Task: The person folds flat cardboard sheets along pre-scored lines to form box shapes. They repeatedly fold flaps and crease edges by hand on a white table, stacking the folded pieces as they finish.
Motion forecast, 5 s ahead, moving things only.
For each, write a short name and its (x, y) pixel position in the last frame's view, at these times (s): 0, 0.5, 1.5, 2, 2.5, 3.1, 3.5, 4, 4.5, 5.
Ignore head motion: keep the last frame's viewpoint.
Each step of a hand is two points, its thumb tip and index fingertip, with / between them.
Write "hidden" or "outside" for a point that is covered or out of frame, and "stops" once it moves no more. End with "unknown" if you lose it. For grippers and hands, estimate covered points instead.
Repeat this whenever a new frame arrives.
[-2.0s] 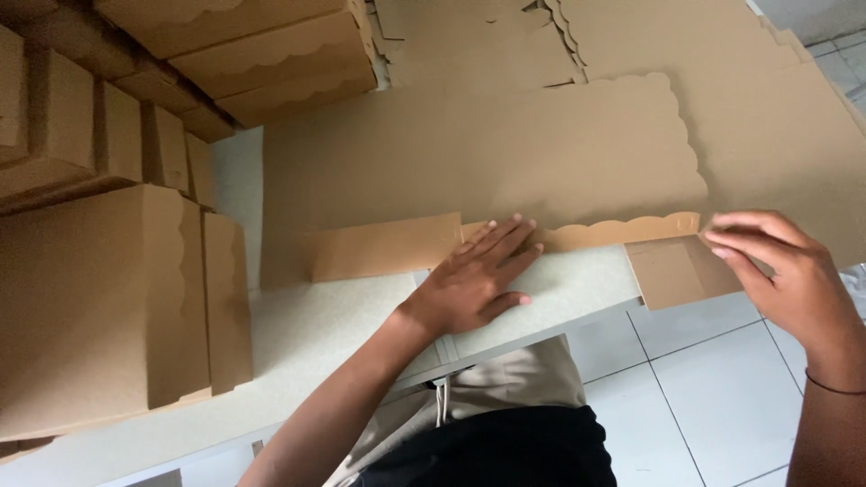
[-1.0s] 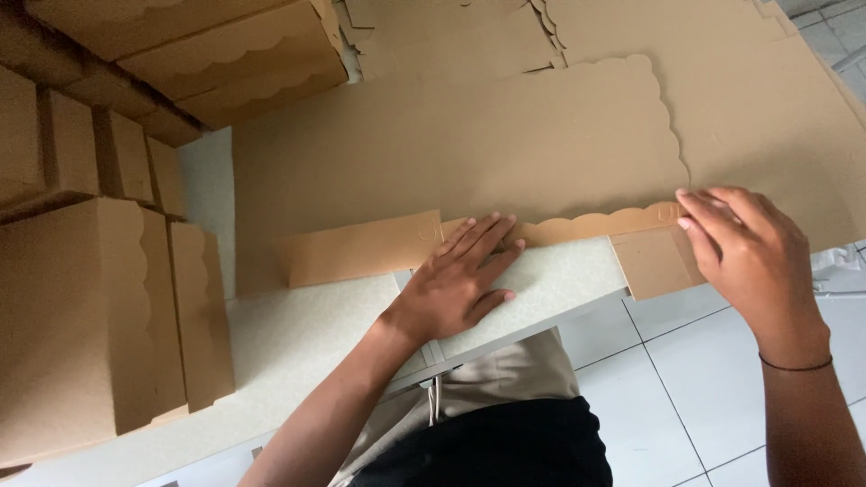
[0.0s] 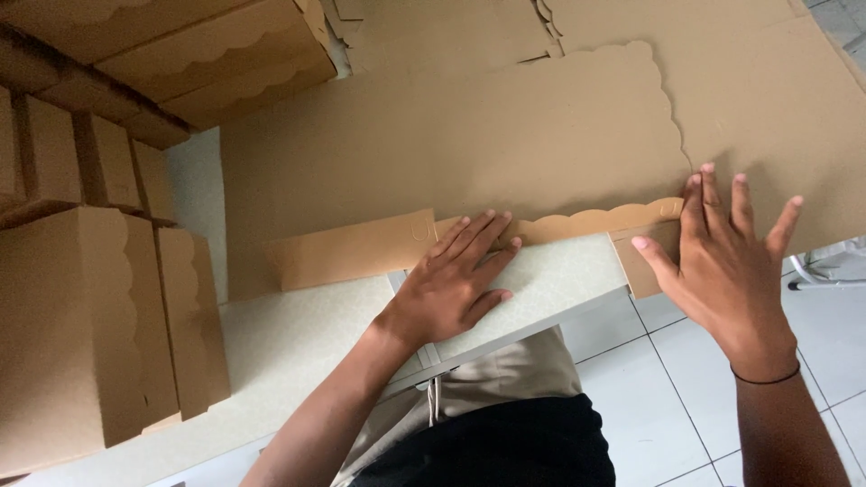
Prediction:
scalloped brown cardboard box blank: (437, 154) (432, 161) (550, 286) (526, 170) (505, 67) (435, 104) (441, 103) (436, 112) stops
left hand: (510, 293)/(517, 243) (485, 264)/(520, 247) (623, 434)/(621, 433) unknown
right hand: (637, 244)/(693, 179) (670, 236)/(698, 206) unknown

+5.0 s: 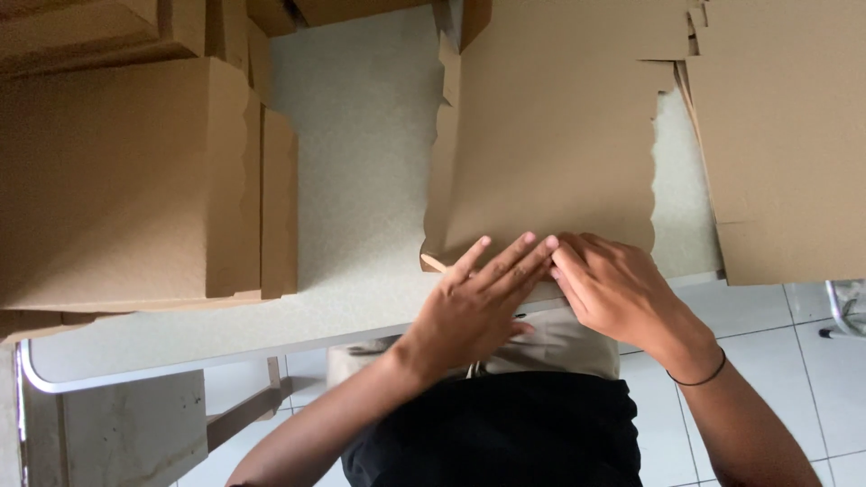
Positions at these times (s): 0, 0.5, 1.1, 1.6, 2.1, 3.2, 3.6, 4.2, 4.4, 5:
scalloped brown cardboard box blank: (563, 61) (563, 64) (563, 64) (564, 61) (570, 60) (603, 57) (573, 56) (740, 49) (751, 138) (724, 159)
left hand: (540, 332)/(549, 264) (513, 291)/(516, 261) (495, 266)/(501, 241) (555, 315)/(534, 223) (561, 338)/(528, 230) (484, 269)/(495, 286) (444, 273)/(448, 299) (391, 220)/(406, 194) (435, 244)/(459, 223) (465, 259)/(467, 268)
right hand: (557, 268)/(558, 263) (552, 273)/(573, 266) (552, 279)/(572, 265) (550, 289)/(554, 238) (523, 333)/(532, 247) (629, 321)/(648, 328) (644, 229)/(613, 217) (660, 207)/(632, 205) (634, 231)/(618, 206) (547, 271)/(525, 252)

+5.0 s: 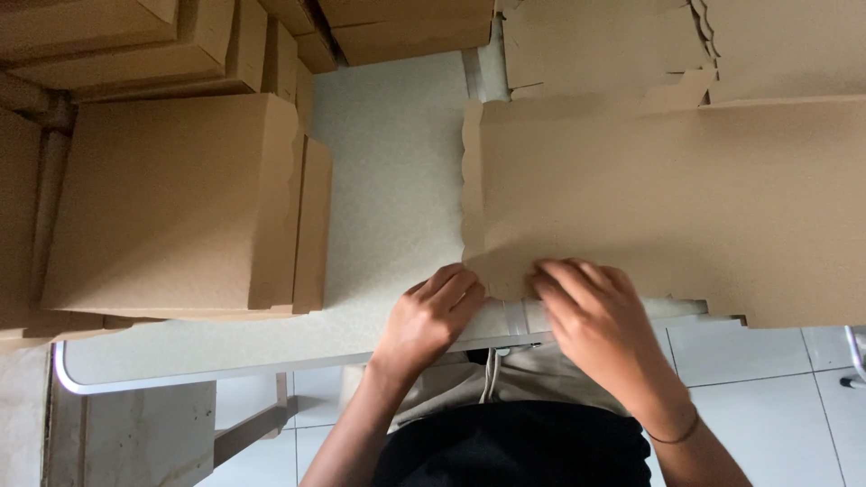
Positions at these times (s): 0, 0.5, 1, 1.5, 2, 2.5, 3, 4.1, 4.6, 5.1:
scalloped brown cardboard box blank: (724, 203) (715, 197) (709, 200) (705, 202) (706, 201) (698, 199) (694, 199) (683, 194) stops
left hand: (476, 285)/(478, 295) (466, 274)/(474, 277) (483, 272)/(472, 273) (466, 270)/(480, 218) (470, 271)/(475, 258) (452, 271)/(451, 271) (451, 271)/(459, 261) (445, 298)/(447, 276) (449, 294)/(450, 275) (449, 298)/(453, 271)
right hand: (555, 301)/(534, 282) (534, 301)/(521, 291) (530, 302)/(518, 293) (527, 304)/(520, 300) (524, 307)/(515, 294) (470, 322)/(475, 281) (460, 323)/(468, 268) (459, 346)/(464, 283) stops

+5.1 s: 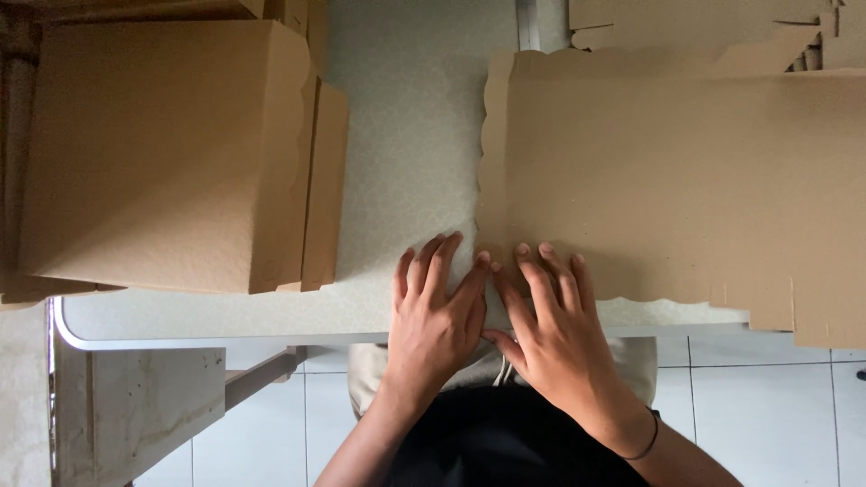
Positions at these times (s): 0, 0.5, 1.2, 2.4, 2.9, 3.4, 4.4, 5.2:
scalloped brown cardboard box blank: (788, 187) (802, 188) (828, 193) (831, 203) (810, 190) (814, 183) (825, 192) (832, 195)
left hand: (478, 285)/(486, 256) (484, 278)/(487, 247) (488, 294)/(491, 283) (562, 241)/(558, 252) (587, 246)/(589, 244) (628, 236)/(609, 217) (633, 332)/(642, 232) (685, 317)/(736, 245)
right hand: (485, 331)/(496, 266) (509, 319)/(508, 258) (597, 307)/(608, 252) (623, 262)/(628, 258) (655, 266)/(667, 263) (666, 250)/(667, 236) (758, 278)/(756, 261) (750, 297)/(772, 258)

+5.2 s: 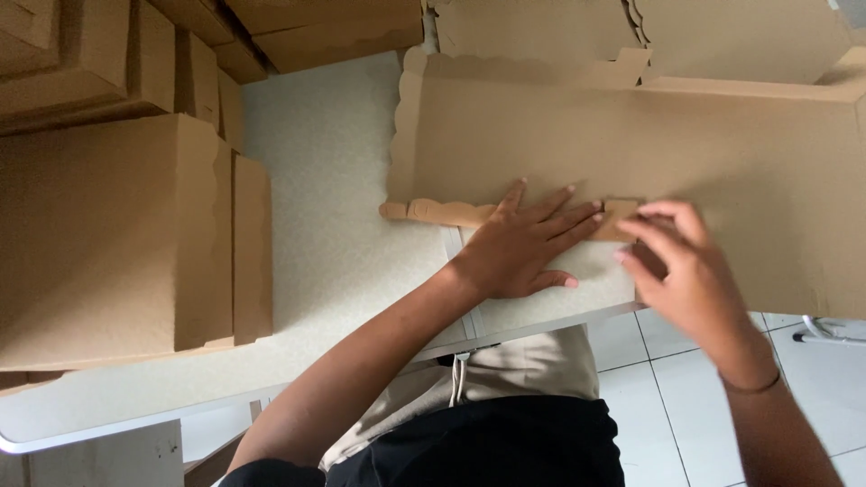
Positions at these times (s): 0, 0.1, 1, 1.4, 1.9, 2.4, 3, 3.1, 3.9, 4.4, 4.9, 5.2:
scalloped brown cardboard box blank: (649, 165) (651, 166) (656, 166) (654, 164) (652, 162) (657, 159) (656, 161) (657, 162) (656, 171) (610, 185) (589, 181) (584, 183)
left hand: (579, 284)/(600, 217) (579, 283)/(600, 218) (582, 276)/(601, 212) (522, 247)/(542, 191) (516, 232)/(534, 183) (509, 253)/(516, 194) (499, 273)/(486, 203) (497, 274)/(485, 204) (488, 265)/(484, 207) (505, 256)/(479, 216) (558, 270)/(544, 264) (573, 292)/(543, 269)
right hand: (620, 257)/(626, 222) (612, 264)/(618, 232) (583, 271)/(591, 226) (549, 277)/(574, 214) (494, 280)/(523, 218) (490, 275)/(526, 212) (488, 277)/(526, 213) (487, 276)/(525, 214) (475, 269)/(488, 211) (648, 330)/(652, 279) (638, 297)/(632, 273) (658, 279)/(637, 275)

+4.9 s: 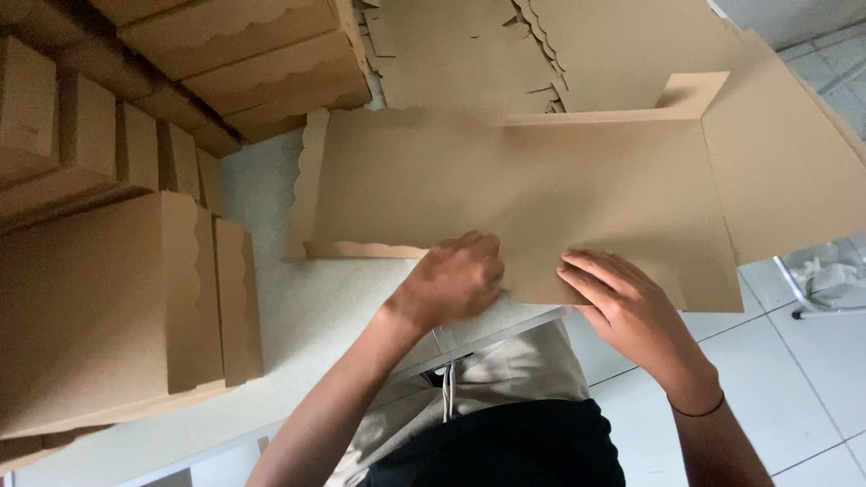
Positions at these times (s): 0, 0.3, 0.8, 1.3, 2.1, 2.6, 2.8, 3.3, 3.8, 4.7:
scalloped brown cardboard box blank: (511, 196) (509, 199) (494, 184) (473, 159) (482, 197) (478, 197) (479, 197) (475, 196) (473, 198) (479, 205)
left hand: (500, 280)/(487, 276) (518, 298)/(488, 281) (515, 285)/(499, 282) (548, 291)/(552, 242) (493, 253)/(507, 249) (548, 269)/(589, 229) (570, 312)/(583, 239) (578, 319)/(574, 240) (573, 325)/(556, 248) (583, 341)/(551, 251)
right hand: (573, 294)/(562, 273) (586, 274)/(568, 274) (563, 240)/(593, 246) (602, 223)/(605, 213) (618, 253)/(612, 226) (610, 244)/(614, 221) (608, 251)/(621, 209) (565, 306)/(577, 250) (561, 313)/(576, 254) (596, 319)/(616, 254)

